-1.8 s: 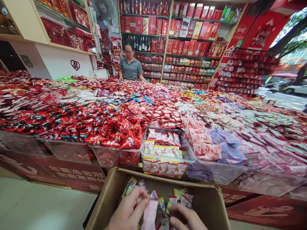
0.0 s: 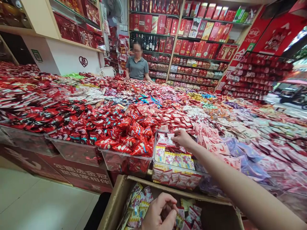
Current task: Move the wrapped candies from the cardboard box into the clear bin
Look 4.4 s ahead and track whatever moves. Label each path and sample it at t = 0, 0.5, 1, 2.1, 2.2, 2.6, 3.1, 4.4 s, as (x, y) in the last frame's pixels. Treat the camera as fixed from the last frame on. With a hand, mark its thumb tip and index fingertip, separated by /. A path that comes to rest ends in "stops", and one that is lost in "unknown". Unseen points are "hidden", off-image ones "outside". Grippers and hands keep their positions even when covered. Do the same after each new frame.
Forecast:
red and white wrapped candy: (171, 138) (163, 139) (176, 144) stops
pink and red wrapped candy: hidden hidden hidden (174, 209) (174, 210) (173, 217) (176, 220) (207, 193)
yellow wrapped candy: hidden hidden hidden (167, 198) (167, 198) (167, 203) (166, 221) (171, 221)
left hand: (175, 212)/(176, 205) (177, 219)/(181, 219) outside (166, 202)/(166, 202) (167, 202)/(167, 202) (167, 202)/(166, 204) (181, 208)/(181, 211) (177, 202)/(178, 209)
right hand: (170, 137)/(172, 134) (167, 137)/(171, 141) outside (178, 218)/(180, 214) (179, 217)/(183, 215) (178, 224)/(177, 217) (183, 223)/(182, 218) (220, 194)/(217, 184)

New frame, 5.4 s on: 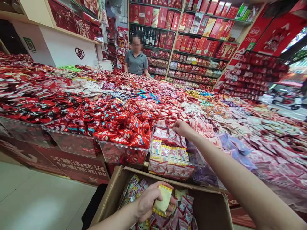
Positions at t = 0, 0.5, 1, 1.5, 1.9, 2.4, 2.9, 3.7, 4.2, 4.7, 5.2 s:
yellow wrapped candy: (163, 199) (163, 197) (165, 201) (161, 202) (177, 201) (178, 195) (171, 206) (182, 148) (181, 152) (188, 154) (188, 154)
left hand: (162, 199)/(171, 189) (162, 201)/(172, 188) (162, 181)/(176, 186) (161, 182)/(173, 186) (171, 194)/(176, 180) (178, 209)/(177, 198) (174, 203)/(170, 199) (174, 215)/(172, 210) (175, 228)/(178, 225) outside/(169, 229) (152, 215)/(151, 208)
right hand: (174, 129)/(173, 129) (172, 133)/(171, 133) (170, 133)/(170, 135) (175, 140)/(174, 142) (178, 195)/(180, 199) (185, 192)/(186, 199) (175, 207)/(174, 200) (185, 149)/(182, 146) (185, 148)/(183, 151) (184, 190)/(180, 192) (178, 225)/(173, 195)

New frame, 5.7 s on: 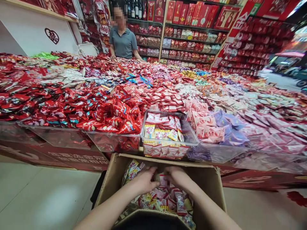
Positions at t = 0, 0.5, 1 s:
left hand: (158, 184)/(159, 168) (161, 176)/(158, 179) (163, 180)/(164, 182)
right hand: (167, 178)/(166, 177) (162, 174)/(165, 177) (167, 180)/(166, 178)

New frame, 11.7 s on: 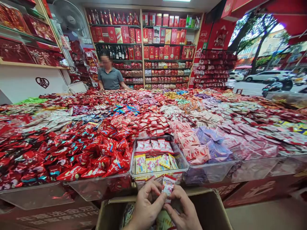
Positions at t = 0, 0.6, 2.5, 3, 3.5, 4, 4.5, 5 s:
red and white wrapped candy: (168, 188) (164, 143) (168, 145) stops
yellow wrapped candy: hidden hidden hidden hidden (165, 203) (170, 194) (173, 190) (170, 198)
small bunch of yellow wrapped candies: hidden hidden hidden hidden (152, 204) (155, 206) (158, 203) (159, 203)
left hand: (164, 194)/(159, 198) (164, 201)/(166, 203) unknown
right hand: (167, 205)/(169, 203) (168, 145)/(165, 145) unknown

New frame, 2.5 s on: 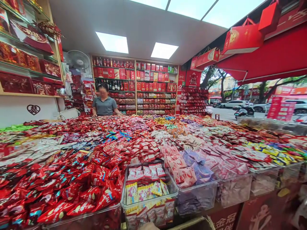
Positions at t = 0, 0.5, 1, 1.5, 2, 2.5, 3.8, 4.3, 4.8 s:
yellow wrapped candy: hidden hidden outside (164, 228) (167, 220) outside (156, 192) stops

